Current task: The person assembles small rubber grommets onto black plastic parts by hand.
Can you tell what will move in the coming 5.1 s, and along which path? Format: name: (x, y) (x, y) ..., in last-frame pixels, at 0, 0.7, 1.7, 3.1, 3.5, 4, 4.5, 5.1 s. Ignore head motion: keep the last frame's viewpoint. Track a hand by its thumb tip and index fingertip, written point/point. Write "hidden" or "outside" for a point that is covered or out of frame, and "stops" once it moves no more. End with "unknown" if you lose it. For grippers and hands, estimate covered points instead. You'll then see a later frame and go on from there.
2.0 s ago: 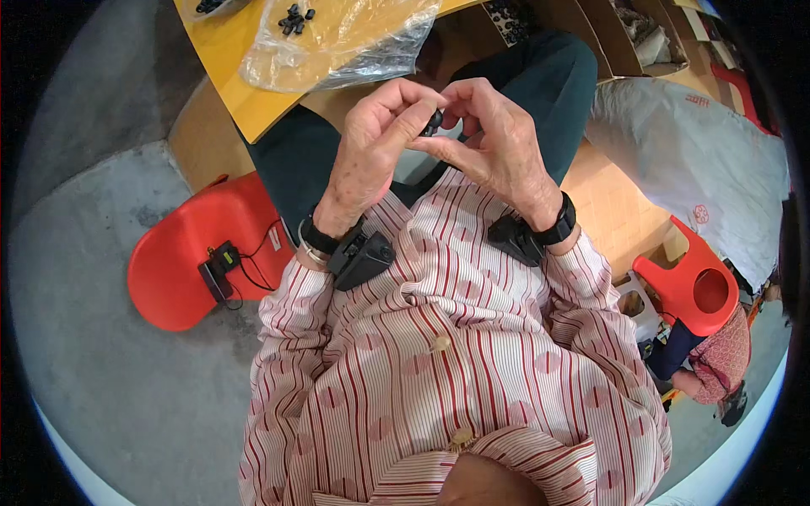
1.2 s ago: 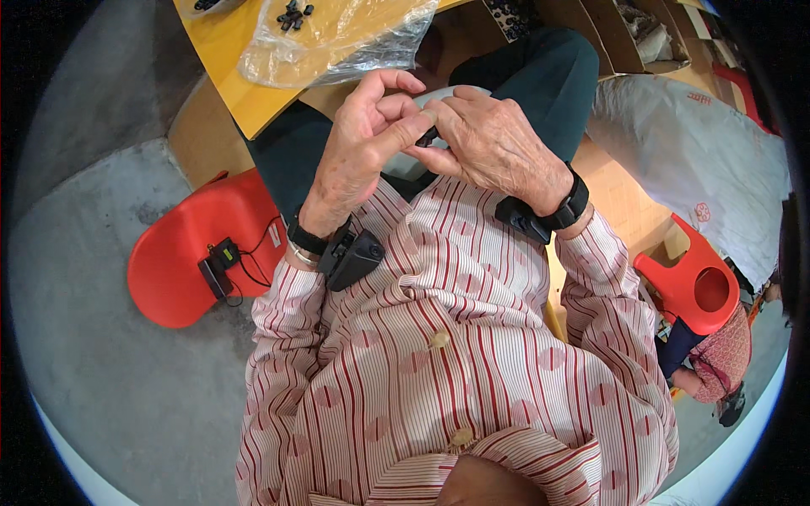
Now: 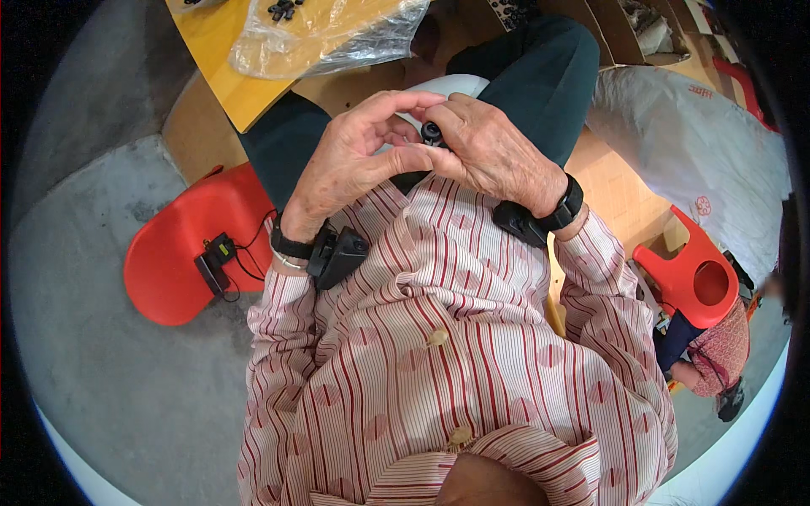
round black plastic cord-lock assembly: (432, 133) (431, 132) (431, 114) hidden hidden hidden hidden (449, 109)
left hand: (435, 163)/(435, 105) (411, 120)/(418, 107) (441, 122)/(448, 114) (446, 123)/(455, 102) (443, 127)/(454, 105) (444, 132)/(444, 103) (433, 138)/(442, 108) (446, 119)/(443, 109)
right hand: (419, 157)/(434, 126) (420, 150)/(440, 122) (442, 113)/(448, 143) (442, 49)/(448, 53) (448, 49)/(450, 58) (441, 54)/(447, 68) (436, 62)/(440, 73) (476, 52)/(465, 68)

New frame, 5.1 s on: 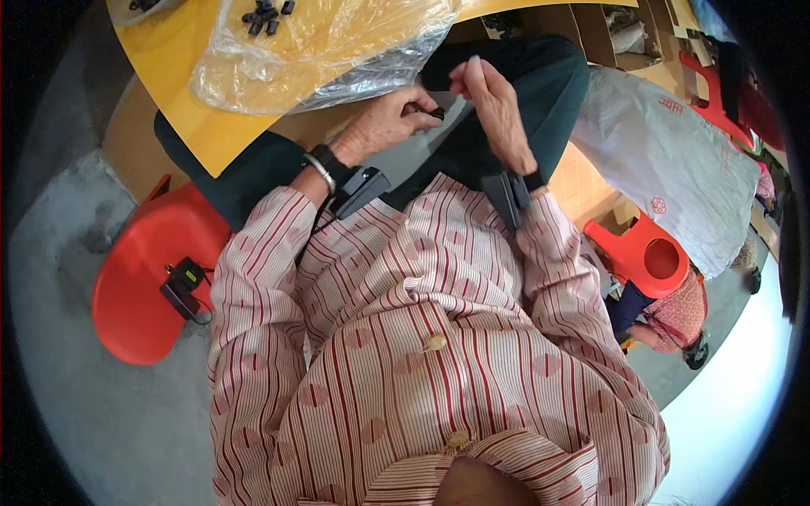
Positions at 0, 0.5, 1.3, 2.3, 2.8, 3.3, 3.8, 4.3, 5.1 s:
round black plastic cord-lock assembly: (437, 114) (451, 135) (468, 146) (474, 143) (570, 38) hidden hidden hidden hidden
left hand: (434, 125)/(430, 113) (452, 146)/(434, 131) (463, 135)/(446, 142) (445, 146)/(437, 149) (421, 159)/(413, 158) (407, 119)/(399, 116) outside outside outside
right hand: (476, 62)/(459, 74) (441, 154)/(463, 128) (455, 159)/(470, 140) (466, 156)/(484, 137) (558, 43)/(577, 52) (525, 69)/(532, 68) (531, 64)/(536, 66) (533, 60)/(538, 64) (533, 58)/(540, 61)

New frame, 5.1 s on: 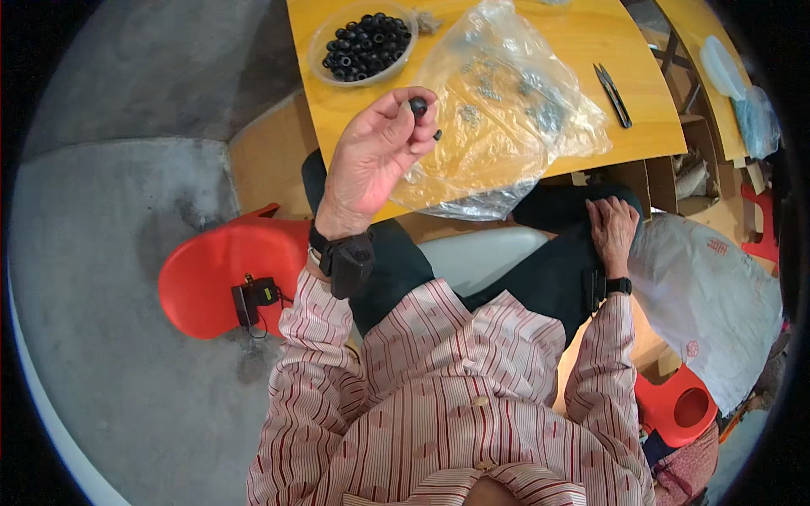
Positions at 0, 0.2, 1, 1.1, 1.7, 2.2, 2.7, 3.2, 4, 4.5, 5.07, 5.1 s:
round hollow black plastic shell: (418, 108) (443, 129) (480, 148) (480, 147) (494, 163) (487, 156) (487, 157) (485, 159) stops
left hand: (404, 112)/(427, 98) (423, 130)/(452, 117) (464, 142)/(485, 138) (463, 144)/(484, 136) (495, 174)/(502, 158) (488, 168)/(489, 148) (490, 168)/(490, 148) (488, 172)/(486, 152) (484, 170)/(481, 150) (484, 170)/(483, 151) (479, 166)/(484, 149) (478, 166)/(484, 149)
right hand: (591, 204)/(597, 207) (590, 202)/(596, 205) (591, 203)/(596, 206) (590, 203)/(596, 206) (595, 194)/(597, 195) (499, 125)/(501, 117) (491, 129)/(494, 121) (477, 133)/(488, 116) (495, 135)/(500, 123) (498, 156)/(497, 145) (490, 168)/(490, 155) (489, 169)/(489, 155)

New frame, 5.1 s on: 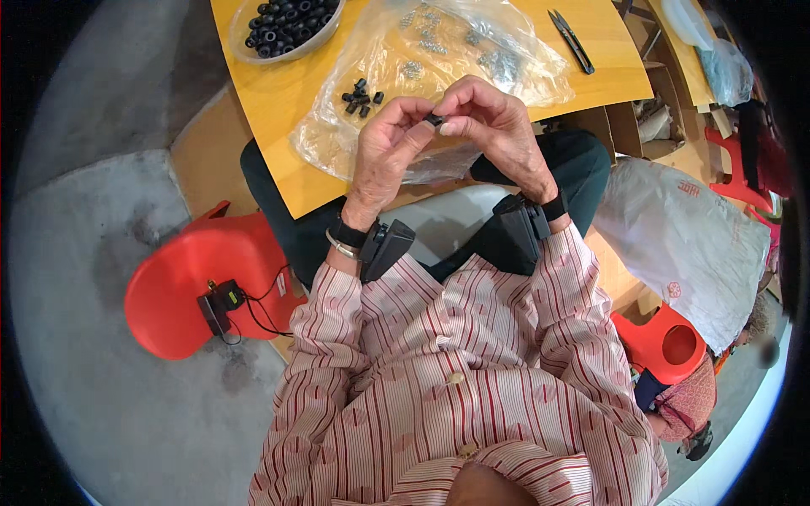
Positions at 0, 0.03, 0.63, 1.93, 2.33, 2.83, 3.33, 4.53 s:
round hollow black plastic shell: (433, 120) (433, 120) (433, 118) (454, 147) (437, 125) stops
small metal spring: (438, 119) (435, 119) hidden (453, 146) (438, 124) (436, 128) hidden hidden
small black cylindrical plug: hidden hidden hidden hidden (456, 87) (450, 107) (444, 118) (439, 112)
left hand: (430, 125)/(433, 107) (429, 125)/(433, 107) (429, 126)/(434, 109) (451, 157)/(453, 142) (436, 131)/(434, 121) (435, 135)/(434, 121) (432, 135)/(435, 120) (426, 117)/(432, 110)
right hand: (443, 126)/(441, 112) (442, 127)/(440, 112) (447, 129)/(439, 115) (402, 102)/(397, 84) (463, 86)/(453, 88) (458, 102)/(443, 103) (452, 115)/(441, 114) (447, 120)/(449, 106)

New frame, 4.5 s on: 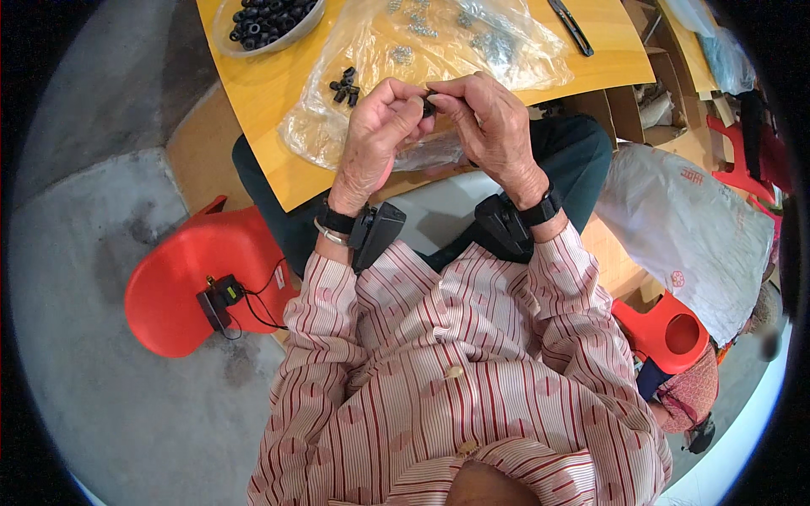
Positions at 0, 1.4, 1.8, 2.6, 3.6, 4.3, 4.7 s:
round hollow black plastic shell: (428, 109) (434, 110) (434, 110) (439, 114) (436, 116) (438, 116) (443, 116)
left hand: (416, 102)/(422, 94) (426, 108)/(429, 98) (425, 110)/(428, 99) (427, 103)/(427, 96) (428, 106)/(421, 88) (430, 105)/(434, 84) (451, 133)/(455, 92)
right hand: (438, 104)/(440, 90) (449, 111)/(450, 94) (449, 107)/(452, 96) (444, 128)/(450, 95) (442, 131)/(447, 107) (443, 135)/(455, 110) (448, 137)/(464, 109)

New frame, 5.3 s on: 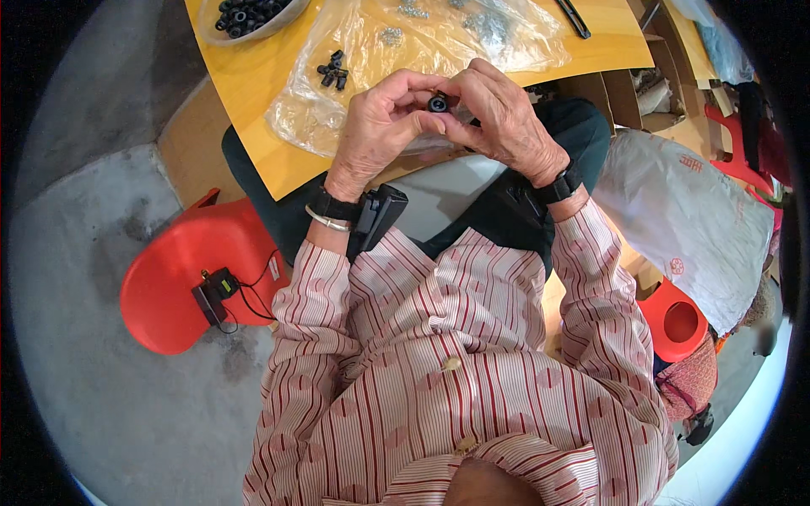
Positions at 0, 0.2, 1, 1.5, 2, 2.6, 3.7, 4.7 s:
round hollow black plastic shell: (438, 104) (439, 99) hidden hidden (468, 172) (470, 175) hidden hidden
left hand: (442, 117)/(444, 83) (442, 109)/(442, 77) (476, 189)/(483, 176) (474, 174)/(475, 167) (469, 177)/(472, 170) (468, 179)/(471, 172) (471, 181)/(472, 175) (464, 180)/(477, 161)
right hand: (438, 123)/(456, 96) (440, 116)/(450, 91) (495, 197)/(485, 171) (489, 190)/(478, 160) (489, 184)/(482, 174) (476, 180)/(485, 166) (477, 181)/(487, 166) (467, 113)/(466, 118)

